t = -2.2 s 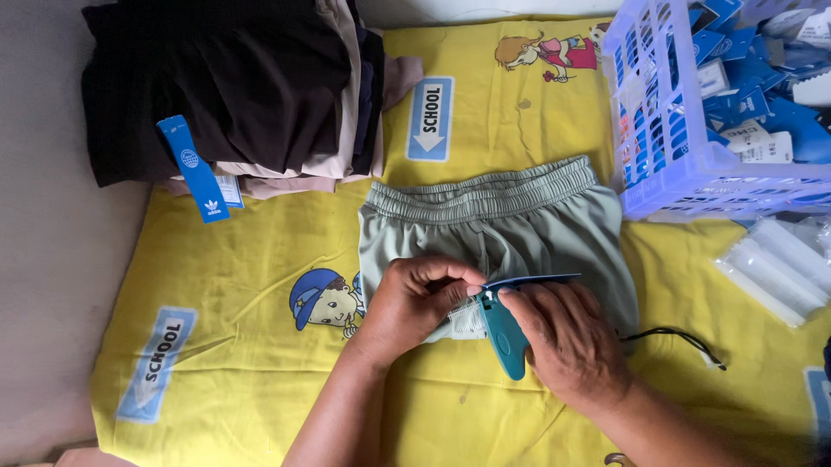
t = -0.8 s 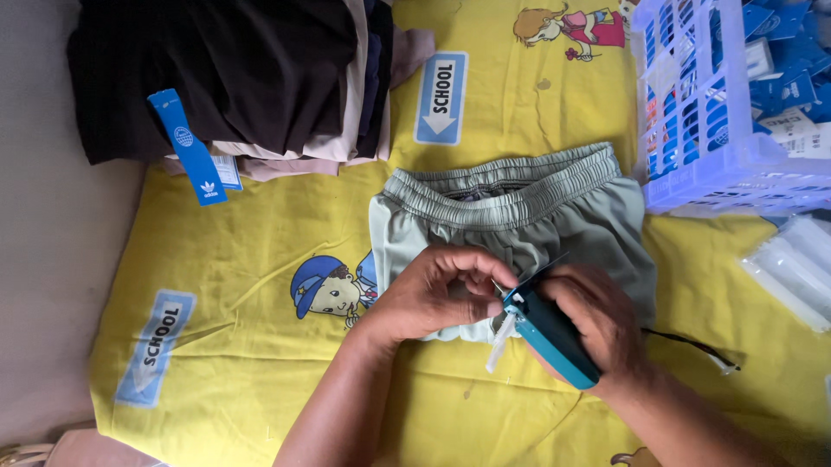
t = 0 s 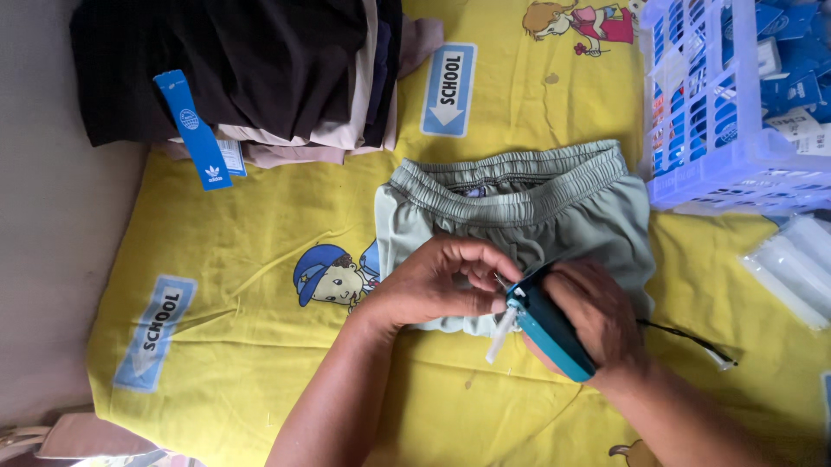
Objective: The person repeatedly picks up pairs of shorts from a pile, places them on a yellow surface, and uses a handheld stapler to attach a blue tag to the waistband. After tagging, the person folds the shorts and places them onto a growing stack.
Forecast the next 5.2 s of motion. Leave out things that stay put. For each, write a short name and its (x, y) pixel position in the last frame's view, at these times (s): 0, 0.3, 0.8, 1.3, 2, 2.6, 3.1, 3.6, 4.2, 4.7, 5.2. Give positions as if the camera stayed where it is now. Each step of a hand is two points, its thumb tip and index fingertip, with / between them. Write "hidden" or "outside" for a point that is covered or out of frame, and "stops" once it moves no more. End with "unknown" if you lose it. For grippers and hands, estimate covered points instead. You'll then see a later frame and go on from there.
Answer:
light green shorts: (515, 231) (514, 234) (516, 254) (522, 265) (240, 264) (273, 249) (226, 268) stops
teal tagging gun: (552, 332) (608, 340) (759, 298) (777, 315) stops
blue tag with logo: (530, 275) (537, 265) (529, 258) (532, 267) (234, 261) (249, 255) stops
khaki shorts: hidden hidden hidden hidden hidden hidden outside outside outside outside (591, 352)
left hand: (508, 326)/(519, 288) (494, 289)/(511, 279) (406, 250)/(367, 219) (430, 248)/(418, 236) (159, 250)/(100, 215) (244, 238)/(208, 202) (320, 257)/(322, 246) outside outside outside/(433, 393) (462, 354)/(470, 283)
right hand: (526, 336)/(543, 306) (616, 330)/(602, 303) (735, 340)/(790, 296) (587, 254)/(614, 257) (330, 277)/(354, 222) (294, 292)/(299, 231) (665, 319)/(666, 308) outside outside (817, 437)/(739, 411) (635, 424)/(606, 368)

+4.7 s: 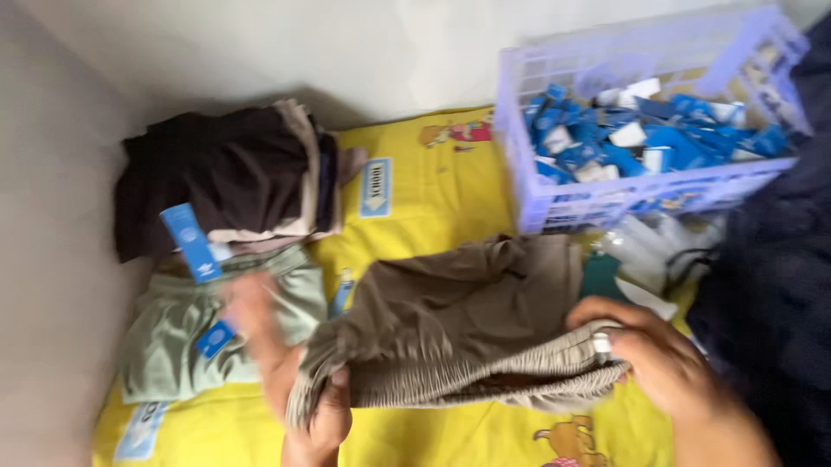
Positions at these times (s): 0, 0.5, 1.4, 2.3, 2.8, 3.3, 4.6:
khaki shorts: (461, 324) (476, 329) (450, 318) (398, 186) (417, 273) (404, 266) (415, 263)
left hand: (341, 378)/(345, 345) (396, 358)/(395, 304) (345, 316)/(300, 267) (298, 252)/(282, 215) (351, 291)/(342, 263) (356, 280)/(351, 259) (419, 278)/(418, 275)
right hand: (607, 343)/(573, 346) (560, 408)/(529, 366) (585, 330)/(563, 282) (523, 238)/(528, 210) (508, 302)/(516, 271) (472, 273)/(463, 246) (433, 280)/(436, 279)

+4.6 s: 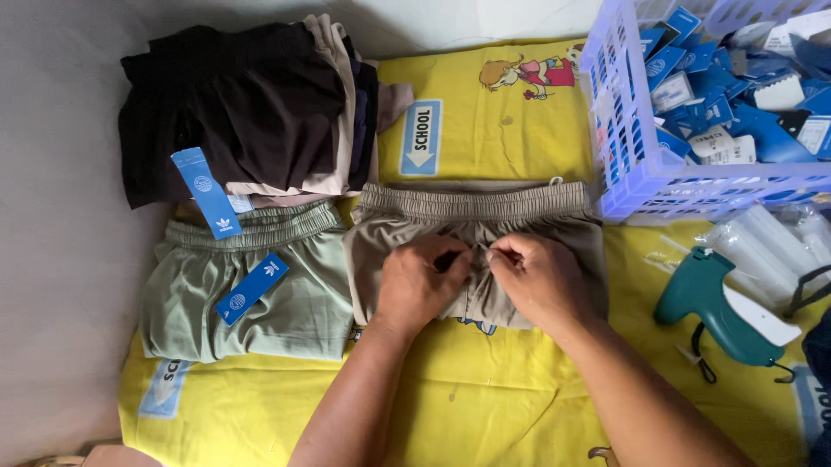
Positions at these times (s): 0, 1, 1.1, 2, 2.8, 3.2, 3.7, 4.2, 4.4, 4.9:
blue tag with barcode: hidden hidden hidden (711, 108) (498, 261) (496, 279) stops
left hand: (472, 262)/(470, 258) (476, 265)/(472, 263) (475, 262)/(472, 263) (462, 254)/(465, 259) (464, 254)/(466, 259) (453, 247)/(466, 257) (464, 262)/(468, 257) (465, 273)/(469, 255) (469, 271)/(470, 256) (458, 246)/(471, 253)
right hand: (489, 267)/(492, 263) (557, 237)/(556, 235) (622, 196)/(618, 193) (768, 106)/(752, 93) (508, 250)/(490, 249) (486, 258)/(480, 245) (476, 257)/(466, 241) (488, 264)/(480, 257) (489, 254)/(475, 246) (486, 260)/(475, 235)

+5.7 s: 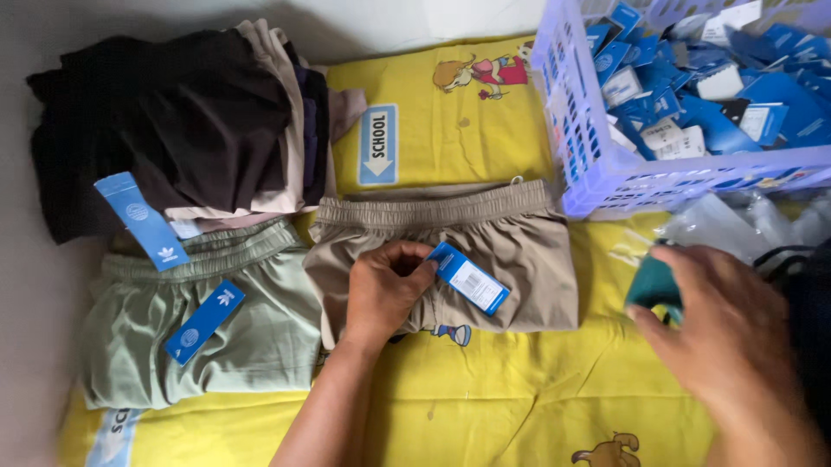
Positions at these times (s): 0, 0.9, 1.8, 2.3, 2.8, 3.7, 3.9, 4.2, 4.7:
teal tagging gun: (660, 283) (469, 310) (470, 298) (469, 293) (474, 294) (504, 300) (510, 297) (503, 300) (593, 299)
khaki shorts: (441, 259) (438, 253) (436, 248) (430, 247) (431, 248) (436, 250) (434, 253) (436, 254) (441, 260)
blue tag with barcode: (469, 278) (448, 258) (450, 257) (448, 254) (454, 254) (471, 267) (480, 293) (467, 269) (473, 286)
left hand: (433, 272)/(435, 265) (437, 267)/(441, 261) (442, 271)/(444, 254) (423, 278)/(445, 256) (450, 308)/(450, 260) (451, 293)/(457, 267) (424, 266)/(457, 268) (452, 289)/(451, 253) (431, 275)/(425, 252)
right hand: (636, 318)/(654, 261) (509, 336)/(478, 281) (507, 302)/(477, 275) (494, 291)/(474, 268) (505, 291)/(482, 276) (534, 319)/(512, 290) (516, 307)/(509, 295) (511, 310)/(498, 289) (587, 294)/(582, 280)

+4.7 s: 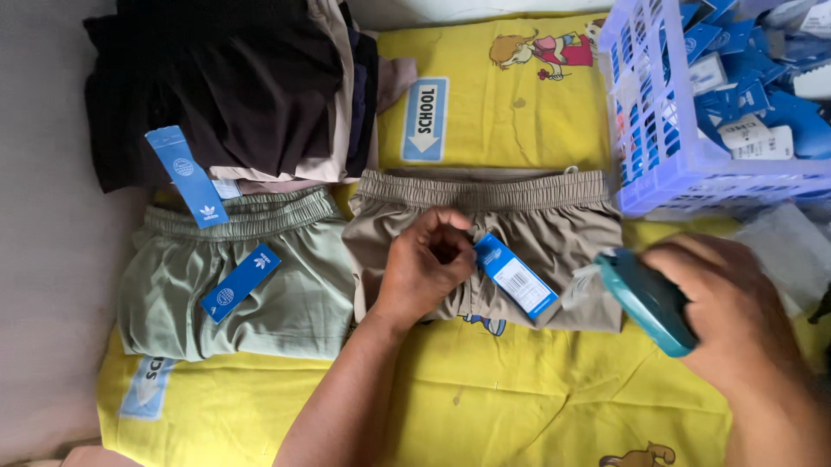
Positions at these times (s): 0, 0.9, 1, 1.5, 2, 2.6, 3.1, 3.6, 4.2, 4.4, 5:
teal tagging gun: (647, 304) (719, 309) (719, 309) (719, 309) (719, 309) (719, 309) (719, 309) (719, 309) (719, 309) (719, 309) hidden
khaki shorts: (484, 246) (482, 249) (489, 253) (446, 273) (209, 286) (226, 279) (267, 242) stops
blue tag with barcode: (515, 276) (511, 272) (517, 276) (484, 321) (240, 332) (218, 321) stops
left hand: (471, 261)/(468, 236) (403, 241)/(369, 225) (406, 250)/(384, 240) (317, 259)/(291, 240) (117, 265)/(80, 246) (219, 265)/(178, 229) (221, 271)/(204, 248) (241, 234)/(260, 236) outside outside (605, 224)/(629, 200)
right hand: (639, 297)/(636, 282) (560, 246)/(597, 206) (564, 246)/(601, 187) (556, 267)/(584, 204) (305, 285)/(301, 261) (264, 317)/(257, 257) (309, 323)/(305, 255) (578, 309)/(585, 301) outside outside outside

